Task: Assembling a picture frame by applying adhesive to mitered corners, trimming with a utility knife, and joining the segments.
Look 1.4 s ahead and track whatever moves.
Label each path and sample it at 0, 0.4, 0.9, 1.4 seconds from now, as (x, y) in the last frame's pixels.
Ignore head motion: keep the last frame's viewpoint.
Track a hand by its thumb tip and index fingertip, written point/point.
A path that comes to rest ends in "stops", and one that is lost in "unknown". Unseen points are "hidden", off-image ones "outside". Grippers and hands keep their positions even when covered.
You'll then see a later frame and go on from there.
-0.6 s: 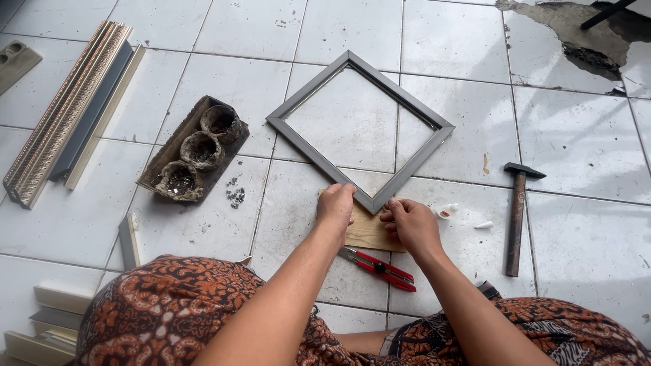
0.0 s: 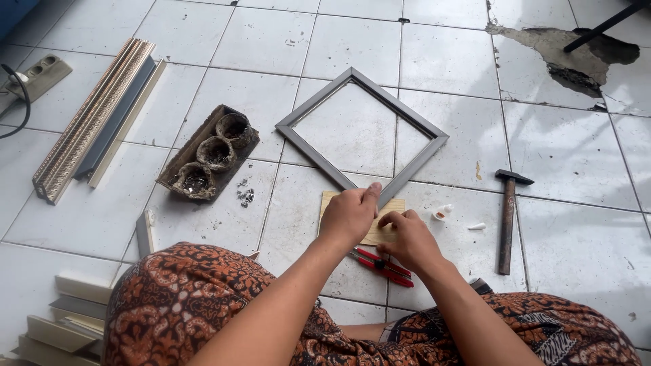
left hand: (372, 187)/(374, 221) (347, 212)/(339, 232) (373, 254)/(371, 224) (378, 184)/(372, 203)
right hand: (380, 248)/(384, 226) (402, 238)/(392, 221) (401, 212)/(396, 235) (369, 230)/(373, 236)

